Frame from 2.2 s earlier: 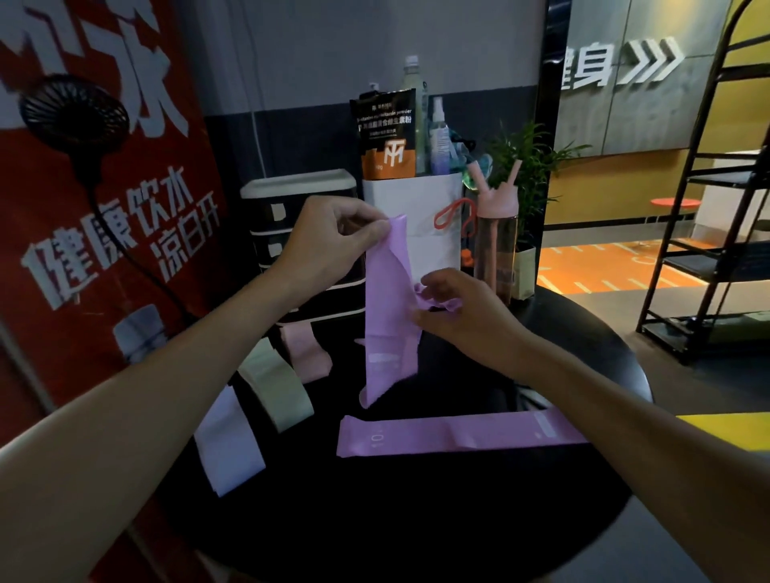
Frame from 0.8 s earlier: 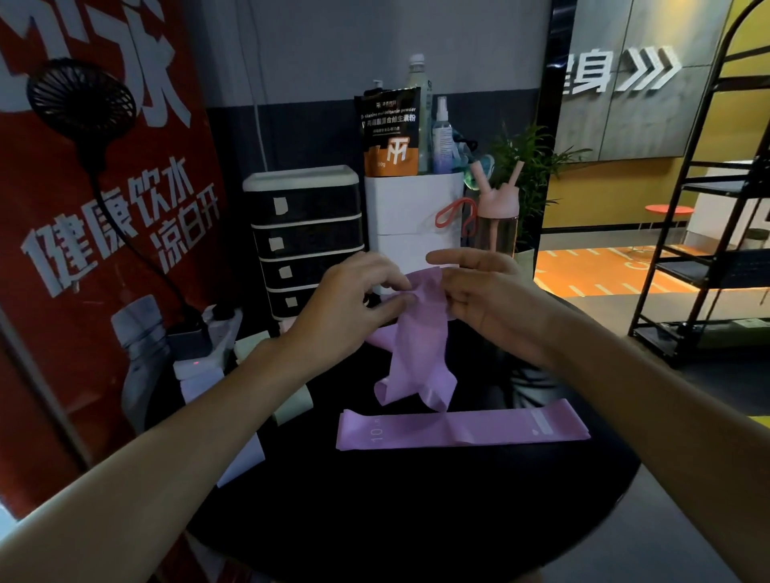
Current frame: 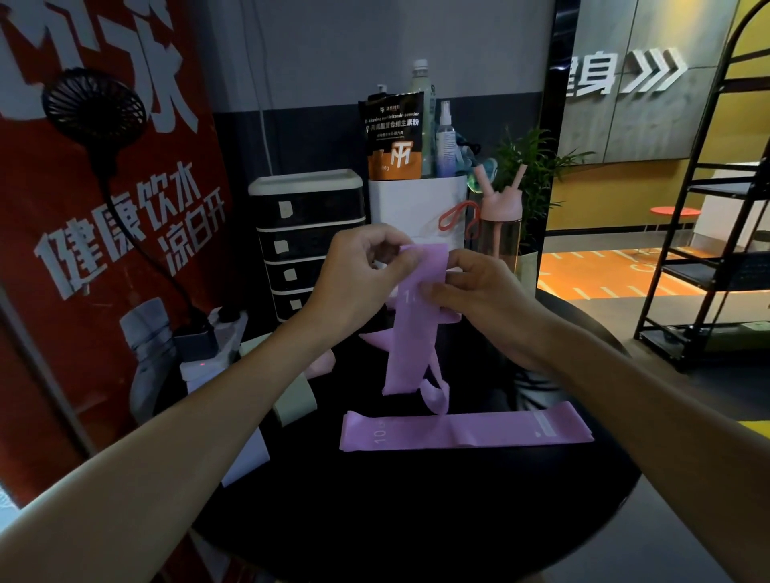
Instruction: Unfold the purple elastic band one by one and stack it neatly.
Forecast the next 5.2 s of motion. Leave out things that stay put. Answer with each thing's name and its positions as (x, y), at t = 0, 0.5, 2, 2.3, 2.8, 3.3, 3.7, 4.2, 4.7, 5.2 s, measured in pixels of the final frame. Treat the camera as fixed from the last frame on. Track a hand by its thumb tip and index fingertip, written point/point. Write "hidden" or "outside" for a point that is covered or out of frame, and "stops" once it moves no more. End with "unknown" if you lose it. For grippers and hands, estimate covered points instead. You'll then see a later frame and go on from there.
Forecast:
purple elastic band: (413, 327) (411, 300) (410, 324) (433, 349) (459, 376) (466, 418) (464, 428) (462, 431) (449, 429) (449, 429)
purple elastic band: (378, 340) (378, 340) (378, 340) (378, 340) (378, 340) (378, 340) (378, 340) (378, 340) (378, 340) (401, 339)
left hand: (415, 252)/(416, 254) (390, 178)/(395, 178) (342, 210)/(340, 204) (322, 247)/(324, 243) (325, 345)/(345, 336) (345, 411)/(359, 414) (355, 418)/(356, 421) (400, 443)/(405, 433) (400, 442)/(405, 435) (385, 341)/(383, 321)
right hand: (421, 286)/(417, 276) (419, 298)/(418, 298) (454, 387)/(445, 373) (507, 402)/(491, 383) (557, 371)/(561, 357) (572, 396)/(571, 381) (565, 403)/(560, 397) (515, 441)/(515, 425) (434, 409)/(436, 393) (436, 417)/(436, 399)

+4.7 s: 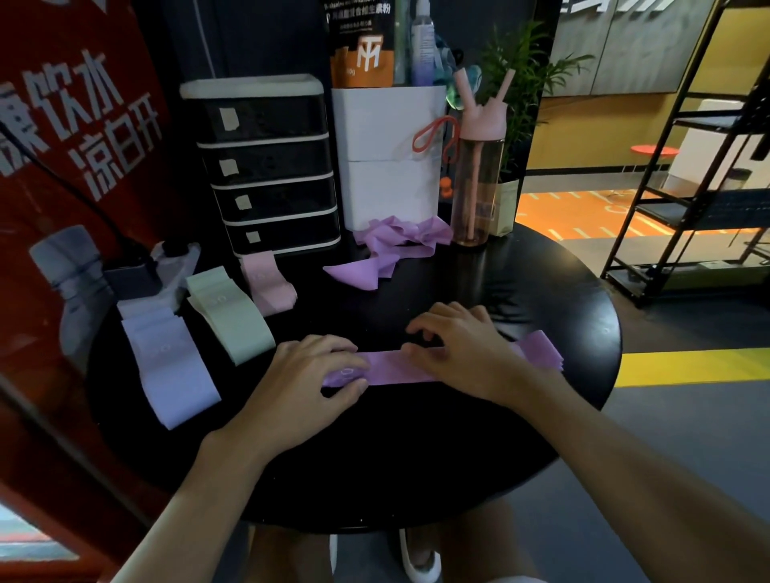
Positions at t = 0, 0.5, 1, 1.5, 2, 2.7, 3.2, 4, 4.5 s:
purple elastic band: (365, 272) (365, 270) (359, 268) (353, 271) (381, 247) (410, 267) (382, 273) (418, 250) (425, 316)
left hand: (363, 377)/(370, 370) (350, 275)/(349, 253) (331, 262)/(337, 267) (328, 208)/(331, 211) (371, 175)/(375, 171) (335, 162)/(365, 165) (359, 157)/(365, 145) (391, 277)/(397, 259) (352, 313)/(351, 301)
right hand: (401, 343)/(404, 327) (403, 352)/(404, 334) (412, 353)/(404, 337) (407, 329)/(410, 334) (380, 229)/(386, 235) (397, 235)/(425, 236) (378, 197)/(403, 186) (480, 180)/(494, 166) (535, 283)/(544, 260)

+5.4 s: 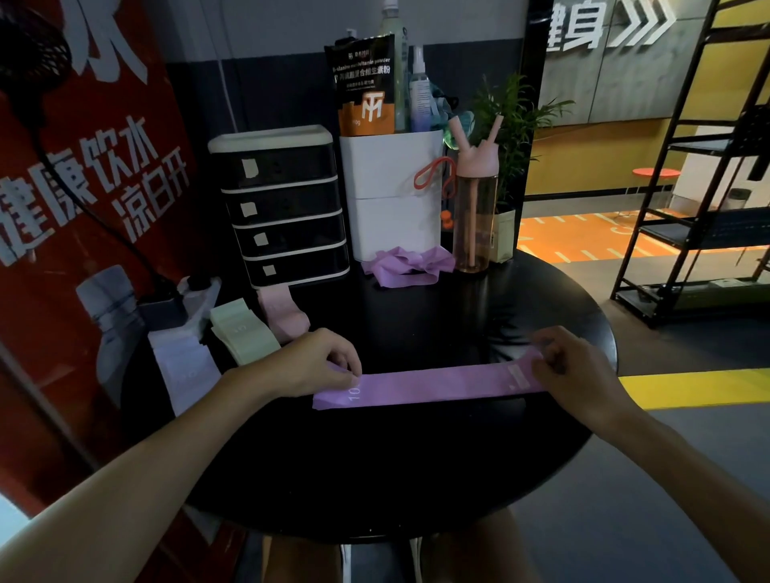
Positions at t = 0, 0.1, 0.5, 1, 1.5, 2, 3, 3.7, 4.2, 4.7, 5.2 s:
purple elastic band: (408, 272) (408, 272) (408, 272) (408, 272) (408, 272) (408, 272) (400, 266) (390, 280) (394, 260) (388, 256) (376, 267)
left hand: (358, 383)/(360, 381) (362, 386)/(359, 385) (392, 410)/(399, 383) (391, 399)/(397, 384) (392, 302)/(388, 306) (383, 283)/(373, 294) (368, 234)/(367, 243) (378, 189)/(385, 198) (380, 155)/(376, 170) (344, 139)/(350, 148) (314, 167)/(314, 160)
right hand: (537, 363)/(530, 343) (530, 370)/(527, 344) (512, 395)/(505, 369) (511, 391)/(508, 376) (437, 309)/(438, 311) (430, 323)/(436, 315) (436, 308)/(440, 316) (397, 202)/(397, 213) (386, 231)/(386, 217) (388, 264)/(388, 265) (417, 338)/(415, 329)

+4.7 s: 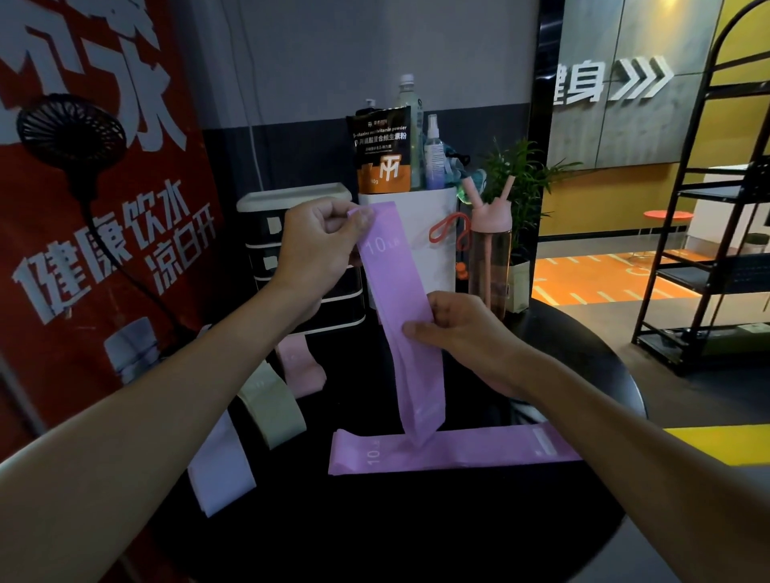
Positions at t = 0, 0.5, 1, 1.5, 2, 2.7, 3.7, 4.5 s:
purple elastic band: (408, 321) (395, 330) (409, 346) (438, 393) (448, 437) (456, 445) (477, 447) (452, 446)
left hand: (366, 211)/(372, 219) (337, 234)/(337, 227) (313, 269)/(309, 259) (319, 363)/(323, 346) (332, 431)/(343, 410) (363, 441)/(365, 430) (444, 467)/(450, 446) (405, 339)/(403, 341)
right hand: (407, 326)/(407, 326) (436, 401)/(434, 390) (484, 412)/(484, 408) (537, 409)/(539, 375) (561, 425)/(550, 410) (549, 429)/(542, 418) (526, 457)/(515, 435) (436, 352)/(440, 352)

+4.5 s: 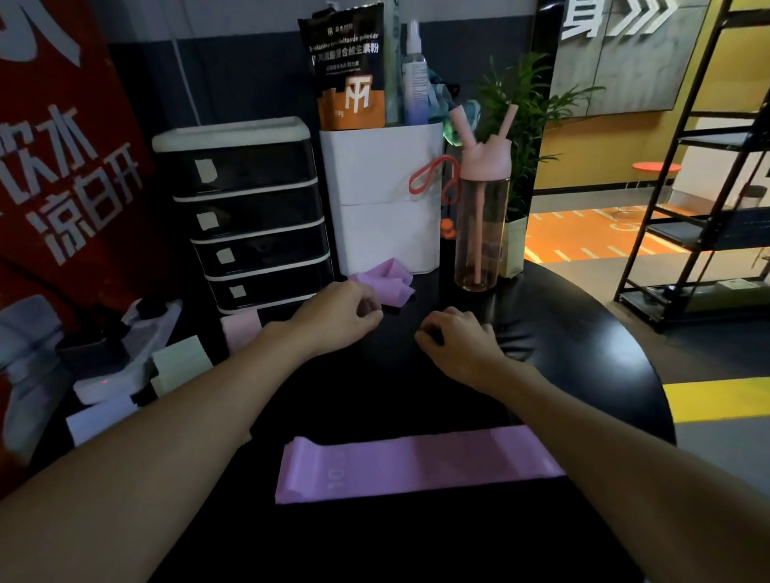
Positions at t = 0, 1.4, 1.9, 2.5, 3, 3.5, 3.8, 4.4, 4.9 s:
purple elastic band: (385, 284) (392, 282) (382, 276) (356, 348) (360, 342) (341, 322) (364, 353) (345, 344) (351, 344)
left hand: (378, 315)/(377, 317) (380, 287)/(381, 284) (370, 259)/(376, 242) (346, 212)/(350, 217) (349, 224)/(353, 225) (303, 194)/(306, 195) (354, 259)/(350, 236) (344, 226)/(346, 219) (350, 237)/(354, 226)
right hand: (417, 330)/(422, 329) (412, 336)/(419, 323) (393, 298)/(411, 275) (387, 233)/(391, 225) (386, 215)/(385, 232) (378, 293)/(381, 303) (382, 251)/(383, 250) (381, 257)/(395, 229) (370, 259)/(375, 253)

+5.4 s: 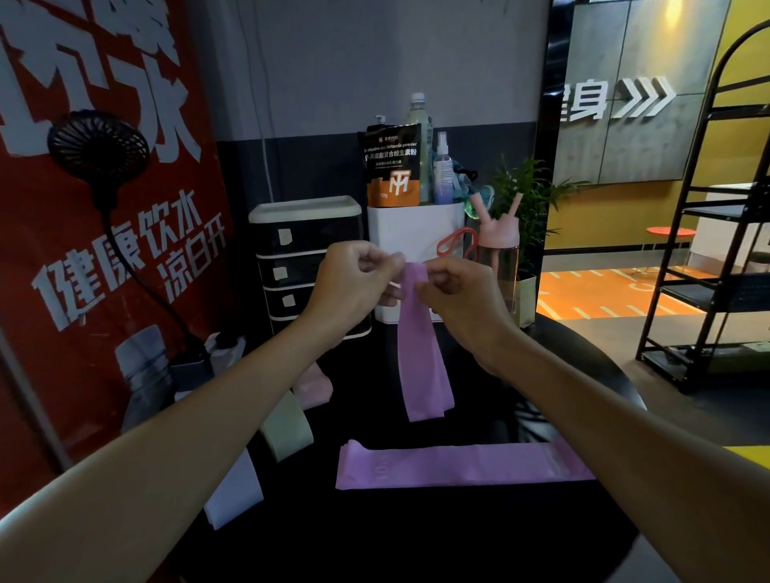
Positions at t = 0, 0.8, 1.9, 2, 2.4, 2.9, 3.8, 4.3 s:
purple elastic band: (421, 345) (422, 341) (441, 394) (453, 404) (461, 455) (468, 465) (467, 461) (469, 440)
stack of purple elastic bands: (467, 469) (467, 469) (467, 469) (467, 469) (467, 469) (467, 469) (468, 468) (470, 447)
left hand: (401, 255)/(397, 270) (412, 275)/(407, 264) (326, 359)/(327, 356) (335, 389)/(329, 380) (359, 440)/(356, 424) (372, 440)/(372, 425) (384, 464)/(366, 458) (398, 442)/(384, 440)
right hand: (419, 286)/(413, 283) (417, 292)/(424, 304) (542, 407)/(541, 400) (561, 403)/(559, 396) (560, 426)/(566, 419) (555, 432)/(558, 426) (540, 461)/(542, 446) (553, 442)/(546, 434)

